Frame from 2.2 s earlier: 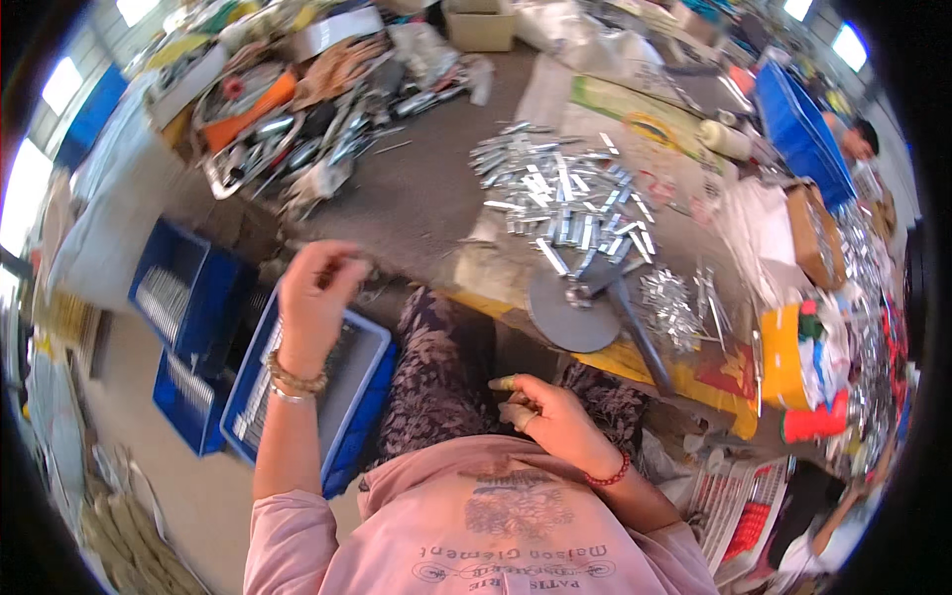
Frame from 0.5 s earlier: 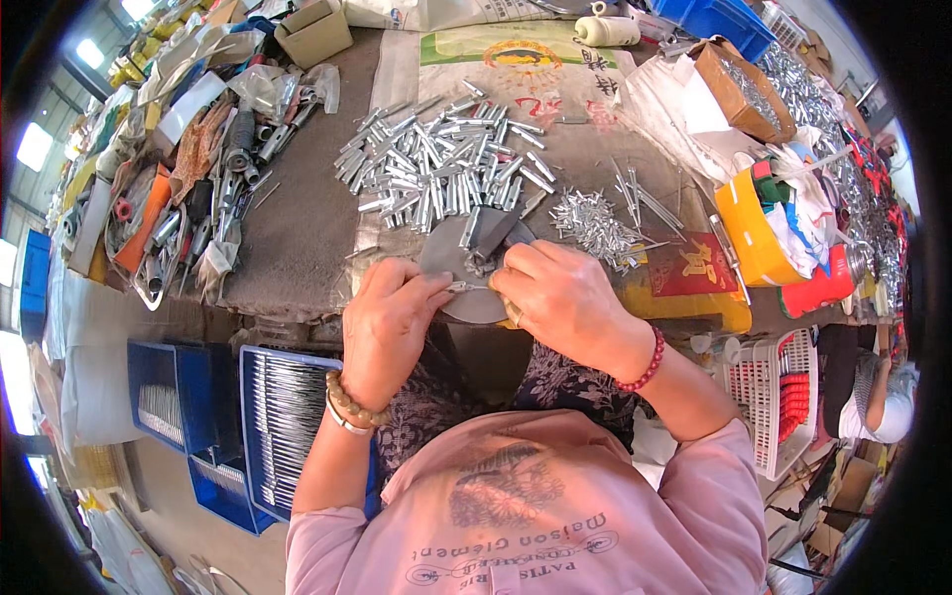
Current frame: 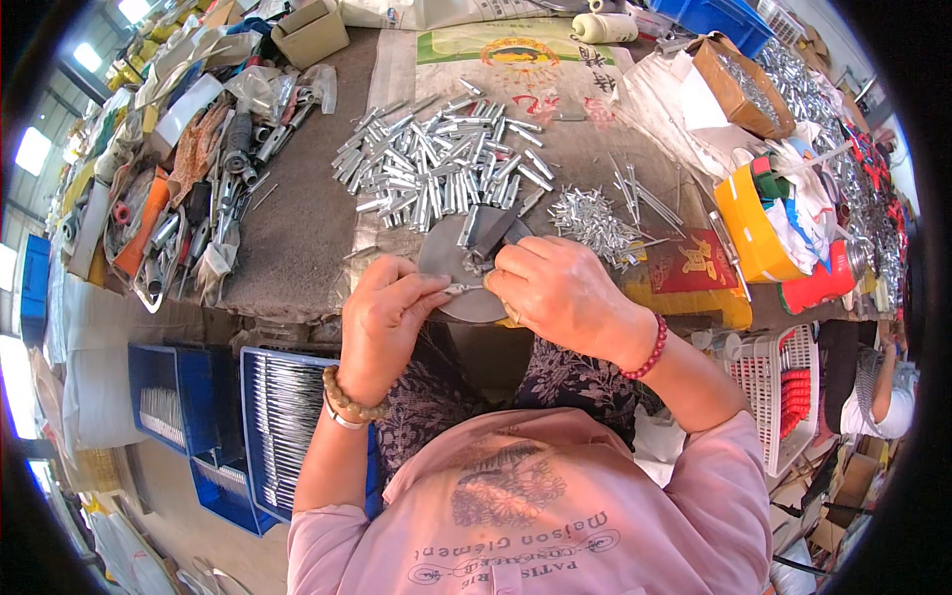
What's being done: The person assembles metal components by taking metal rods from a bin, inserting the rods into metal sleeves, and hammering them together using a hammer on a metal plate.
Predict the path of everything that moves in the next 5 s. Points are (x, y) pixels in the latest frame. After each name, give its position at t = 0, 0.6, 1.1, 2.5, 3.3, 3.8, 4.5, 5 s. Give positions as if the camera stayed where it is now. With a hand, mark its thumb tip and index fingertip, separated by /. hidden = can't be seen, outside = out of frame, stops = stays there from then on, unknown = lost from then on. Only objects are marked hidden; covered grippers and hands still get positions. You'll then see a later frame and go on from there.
hammer with dark handle: (515, 232) (515, 232) (515, 232) hidden (531, 256) (500, 292) (527, 283) (611, 274)
metal rod with sleeve end: (464, 289) (460, 291) (477, 289) (455, 289) (485, 286) (478, 289) (482, 283) (484, 285)
right hand: (511, 302)/(513, 295) (500, 303)/(503, 293) (577, 164)/(571, 155) (470, 278)/(439, 247) (554, 278)/(538, 241) (535, 316)/(496, 287) (547, 316)/(514, 276) (590, 312)/(588, 270)

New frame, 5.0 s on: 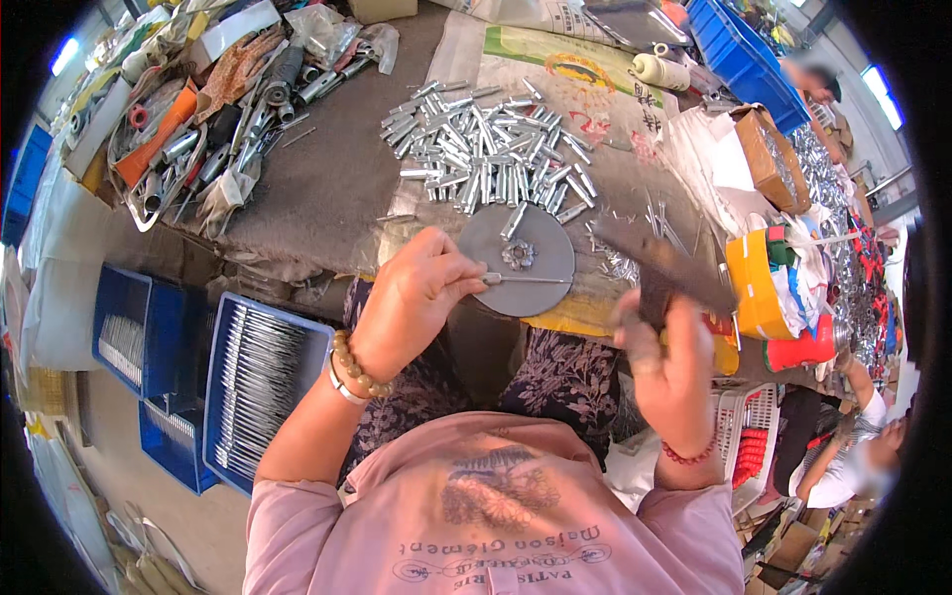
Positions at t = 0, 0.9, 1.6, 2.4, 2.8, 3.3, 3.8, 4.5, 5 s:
hammer with dark handle: (654, 295) (570, 299) (562, 275) (580, 258) (582, 244) (622, 254) (610, 266) (622, 247) (574, 250)
metal rod with sleeve end: (516, 280) (499, 277) (511, 278) (521, 284) (495, 280) (528, 252) (526, 231) (535, 229) (516, 235)
left hand: (478, 289)/(480, 270) (472, 287)/(472, 271) (473, 289)/(473, 276) (472, 289)/(477, 272) (467, 288)/(473, 271) (481, 255)/(481, 242) (488, 239)/(489, 230) (488, 239)/(487, 230) (480, 239)/(478, 228)
right hand: (622, 326)/(632, 286) (587, 348)/(575, 296) (591, 335)/(572, 284) (598, 307)/(591, 260) (538, 320)/(522, 280) (619, 305)/(629, 260) (609, 323)/(616, 264) (599, 302)/(590, 244) (587, 298)/(581, 239)

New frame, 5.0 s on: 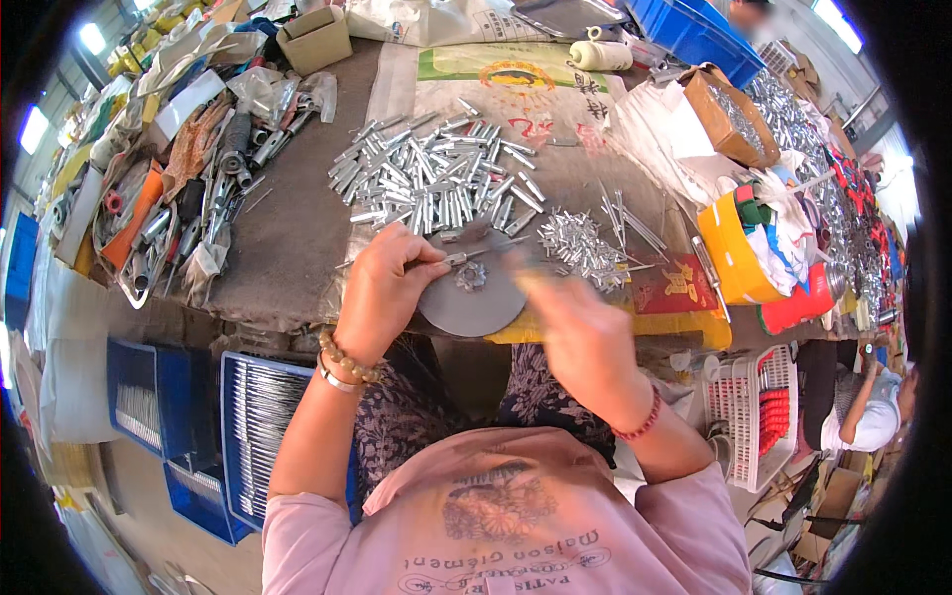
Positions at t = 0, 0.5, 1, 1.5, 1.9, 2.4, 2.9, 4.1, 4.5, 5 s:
hammer with dark handle: (515, 262) (515, 255) (475, 275) (491, 243) (479, 264) (478, 264) (529, 286) (389, 304) (369, 312) (376, 296)
metal rod with sleeve end: (469, 256) (456, 262) (464, 261) (452, 263) (448, 263) (445, 264) (465, 290) (388, 282) (390, 277) (385, 283)
left hand: (436, 267)/(431, 257) (419, 279)/(415, 270) (412, 283)/(410, 273) (410, 284)/(408, 274) (412, 282)/(411, 271) (415, 285)/(411, 277) (416, 309)/(416, 298) (352, 312)/(348, 303) stops
right hand: (542, 304)/(517, 250) (549, 308)/(533, 251) (517, 320)/(486, 277) (536, 305)/(499, 256) (525, 321)/(493, 268) (525, 316)/(492, 264) (560, 327)/(550, 272) (454, 350)/(405, 305) (443, 343)/(397, 297) (444, 334)/(405, 284)

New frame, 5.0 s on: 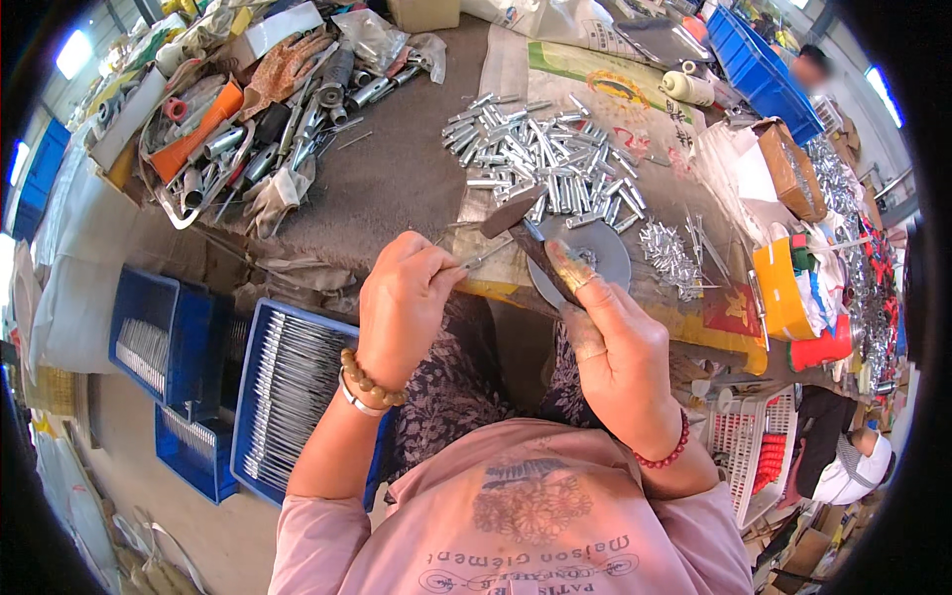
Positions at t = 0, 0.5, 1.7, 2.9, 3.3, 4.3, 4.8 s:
hammer with dark handle: (541, 257) (570, 245) (744, 302) (760, 303) stops
metal rod with sleeve end: (489, 253) (497, 248) (449, 237) (570, 240) (564, 227) (591, 243) (597, 242)
thin metal rod: hidden hidden hidden (651, 286) (594, 304) (588, 295) hidden
left hand: (453, 274)/(445, 268) (454, 275)/(451, 269) (418, 239)/(425, 229) (552, 261)/(569, 249) (545, 272)/(556, 254) (550, 287)/(558, 268) (559, 271)/(563, 258)
right hand: (570, 312)/(560, 253) (572, 316)/(562, 255) (733, 331)/(743, 313) (657, 283)/(657, 267) (597, 309)/(603, 302) (596, 318)/(589, 288) (591, 301)/(582, 277)

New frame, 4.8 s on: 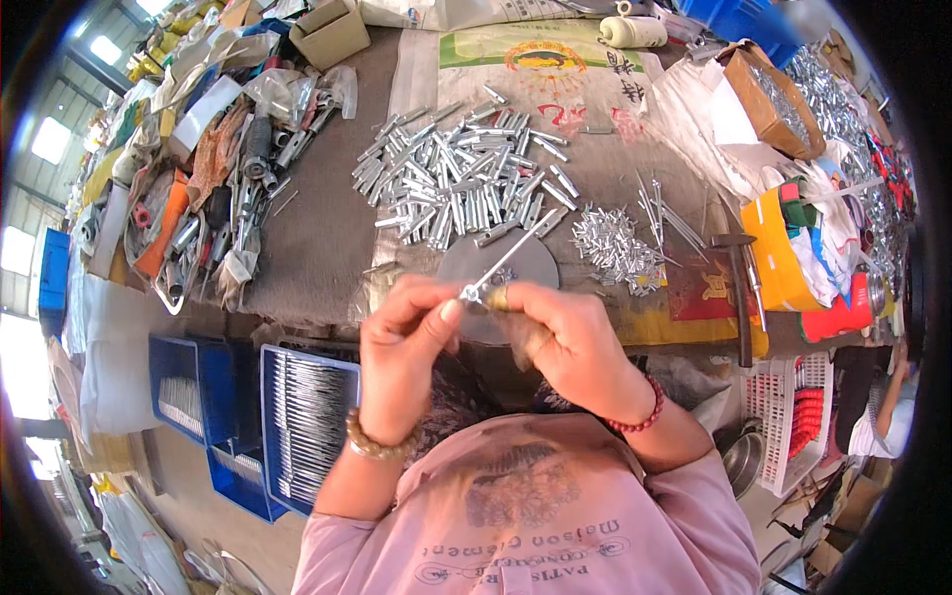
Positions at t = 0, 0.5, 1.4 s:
metal rod with sleeve end: (503, 262) (479, 238) (481, 230)
left hand: (457, 305)/(463, 289) (462, 253)/(468, 231) (454, 243)/(454, 229)
right hand: (508, 325)/(492, 302) (483, 258)/(473, 249) (710, 309)/(721, 279)

